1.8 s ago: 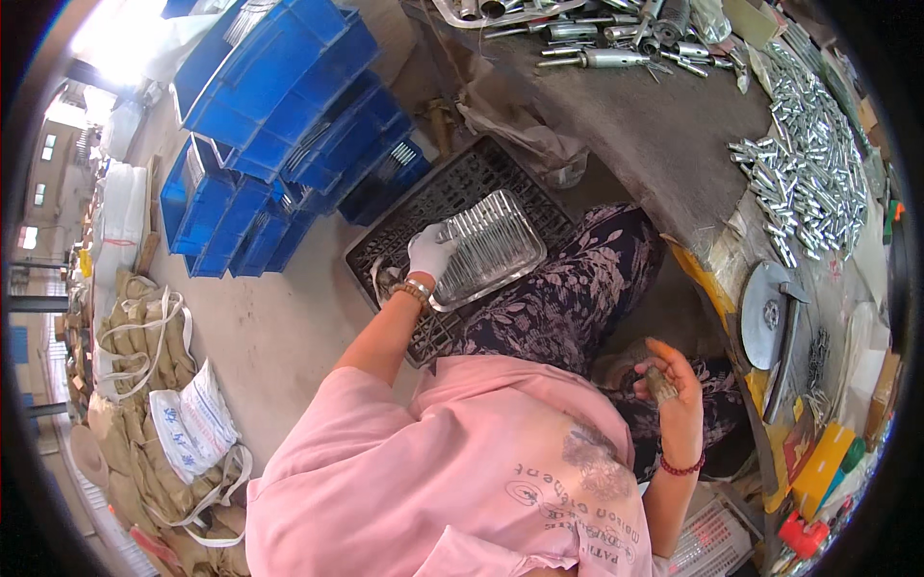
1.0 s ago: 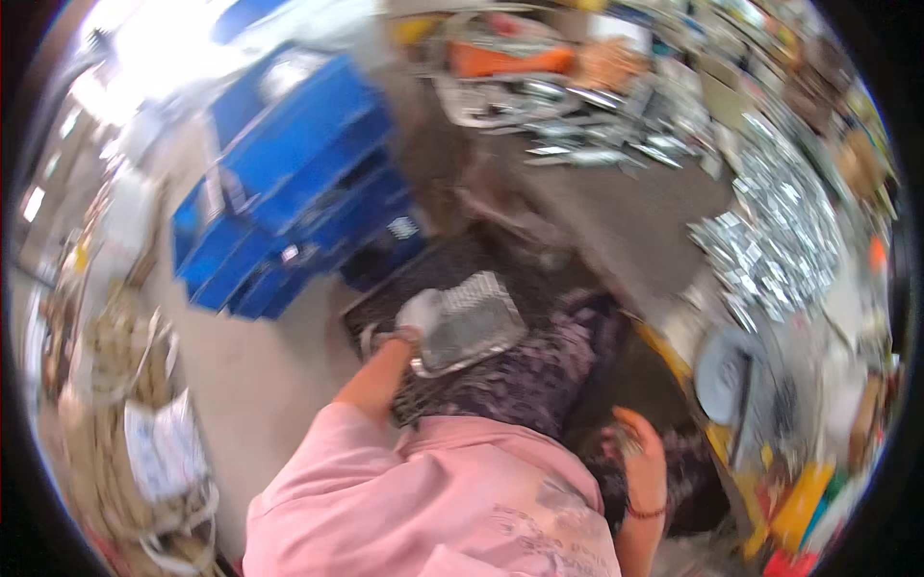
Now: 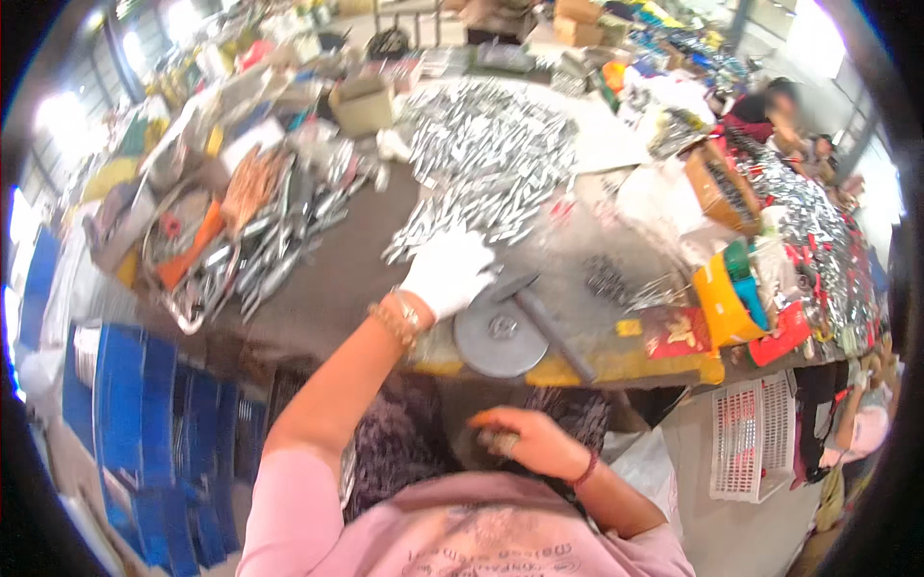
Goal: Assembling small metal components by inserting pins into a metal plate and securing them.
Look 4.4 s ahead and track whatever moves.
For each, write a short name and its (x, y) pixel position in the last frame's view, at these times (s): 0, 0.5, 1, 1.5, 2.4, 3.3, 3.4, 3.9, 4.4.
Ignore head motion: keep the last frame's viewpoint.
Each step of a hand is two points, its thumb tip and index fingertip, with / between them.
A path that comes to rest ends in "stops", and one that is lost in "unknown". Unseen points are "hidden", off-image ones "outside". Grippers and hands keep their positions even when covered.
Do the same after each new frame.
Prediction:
silver metal cylinder: hidden (461, 276) (449, 304) (465, 343) (479, 344) (480, 352) (480, 351) (471, 350) (471, 345)
thin metal rod: hidden hidden hidden (657, 298) (556, 347) (505, 355) (503, 354) (502, 357) (515, 350)
left hand: (489, 280)/(483, 263) (468, 290)/(457, 278) (455, 319)/(444, 304) (464, 350)/(463, 338) (481, 351)/(477, 340) (472, 360)/(471, 348) (472, 361)/(472, 348) (468, 363)/(471, 351) (470, 356)/(475, 346)
right hand: (491, 443)/(473, 421) (500, 440)/(484, 417) (565, 394)/(562, 377) (672, 306)/(674, 282) (569, 362)/(565, 341) (534, 364)/(522, 354) (533, 363)/(519, 352) (533, 360)/(521, 346) (628, 313)/(625, 297)

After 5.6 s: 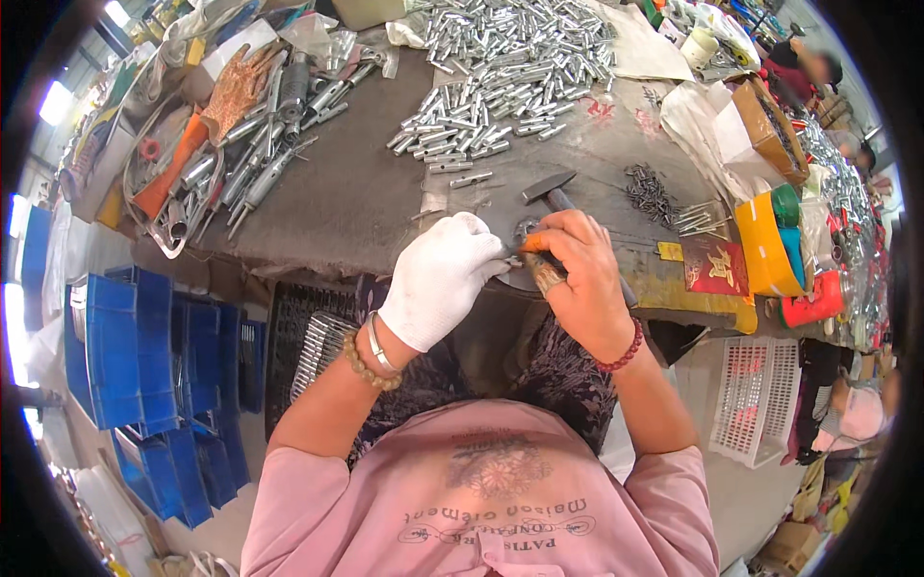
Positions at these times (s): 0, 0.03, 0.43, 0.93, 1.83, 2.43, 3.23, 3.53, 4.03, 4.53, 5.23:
dark metal hammer: (564, 205) (564, 205) (564, 205) (573, 221) (581, 258) (577, 220) stops
silver metal cylinder: (505, 261) (505, 262) (503, 251) (506, 263) (502, 252) (501, 260) (503, 265) (479, 260) (309, 376) (315, 362) hidden
thin metal rod: hidden hidden hidden (545, 269) (541, 258) (537, 273) (515, 310) (495, 314) (330, 392) (338, 377) hidden
left hand: (495, 269)/(493, 256) (495, 269)/(493, 257) (495, 263)/(493, 251) (500, 273)/(496, 261) (493, 260)/(492, 253) (501, 269)/(497, 260) (484, 288)/(472, 244) (482, 289)/(457, 249) (319, 372)/(306, 368) (322, 366)/(302, 363) (443, 191)/(442, 175)
right hand: (547, 265)/(534, 246) (547, 266)/(534, 246) (537, 264)/(527, 245) (587, 267)/(579, 221) (603, 310)/(589, 262) (559, 304)/(565, 286) (523, 352)/(522, 327) (513, 351)/(509, 315) (588, 266)/(580, 233) (593, 266)/(586, 235) (548, 319)/(534, 287)

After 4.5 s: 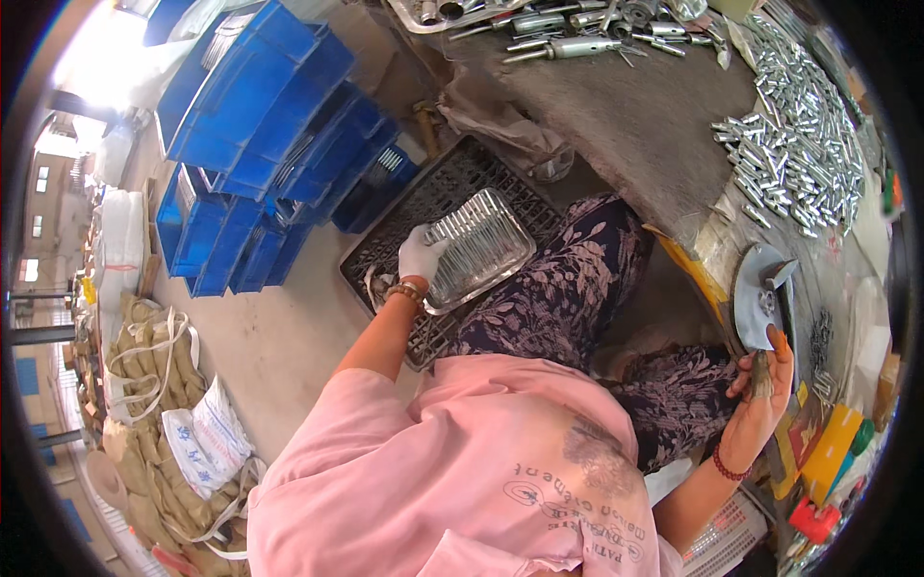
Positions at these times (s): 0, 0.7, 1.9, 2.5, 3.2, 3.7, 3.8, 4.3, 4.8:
silver metal cylinder: hidden (740, 204) (754, 277) (715, 279) (719, 294) (725, 285) (724, 285) (727, 289) (720, 287)
thin metal rod: hidden hidden hidden (770, 348) (742, 322) (747, 316) (745, 316) (742, 313) (733, 309)
left hand: (441, 242)/(422, 226) (729, 207)/(737, 194) (741, 292)/(752, 272) (711, 279)/(717, 274) (715, 301)/(721, 285) (716, 287)/(725, 275) stops
right hand: (764, 358)/(771, 329) (713, 372)/(726, 339) (805, 393)/(817, 376) (768, 368)/(783, 354) (743, 350)/(755, 336) (757, 347)/(763, 334) (752, 346)/(757, 335) (748, 342)/(752, 328) (745, 340)/(747, 332)

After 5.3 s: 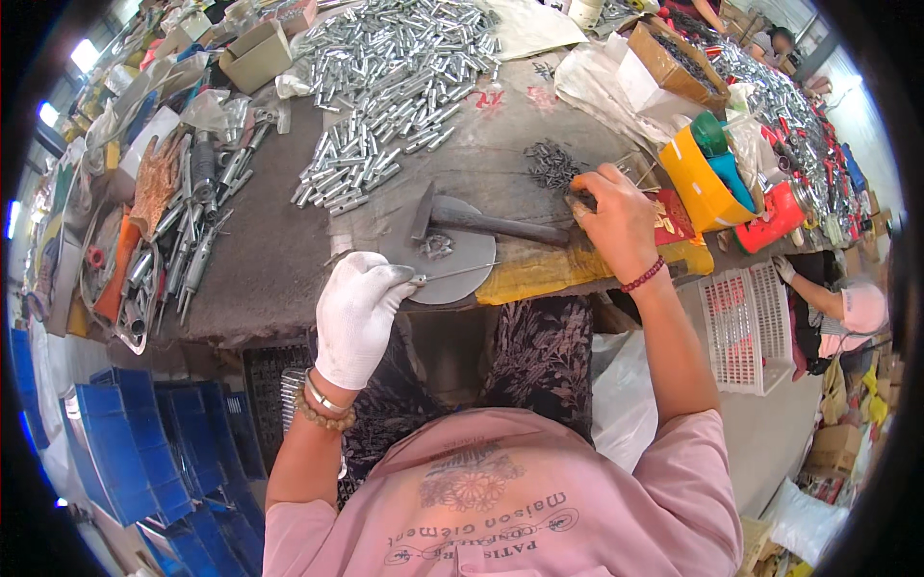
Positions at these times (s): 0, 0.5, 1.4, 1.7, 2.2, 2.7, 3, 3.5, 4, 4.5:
dark metal hammer: (491, 224) (491, 224) (491, 224) (491, 224) (491, 224) (491, 224) (493, 228) (489, 252) (489, 225) (489, 225)
thin metal rod: (461, 271) (462, 271) (464, 270) (455, 272) (440, 275) (463, 273) (468, 271) (463, 271) (447, 304) (436, 330)
small dark pin: hidden (564, 197) (535, 199) (421, 270) (425, 271) (430, 275) (429, 274) (426, 274) hidden hidden
left hand: (407, 289)/(405, 276) (414, 289)/(409, 276) (412, 286)/(410, 274) (412, 288)/(409, 275) (415, 288)/(412, 275) (413, 286)/(411, 274) (414, 288)/(412, 274) (411, 287)/(408, 274) (409, 286)/(405, 254) (411, 313)/(391, 279)
right hand: (579, 206)/(581, 189) (575, 212)/(570, 192) (544, 212)/(539, 188) (438, 271)/(397, 237) (456, 267)/(417, 226) (481, 236)/(456, 191) (517, 254)/(487, 213) (520, 279)/(470, 241) (482, 321)/(474, 300) (459, 368)/(440, 340)

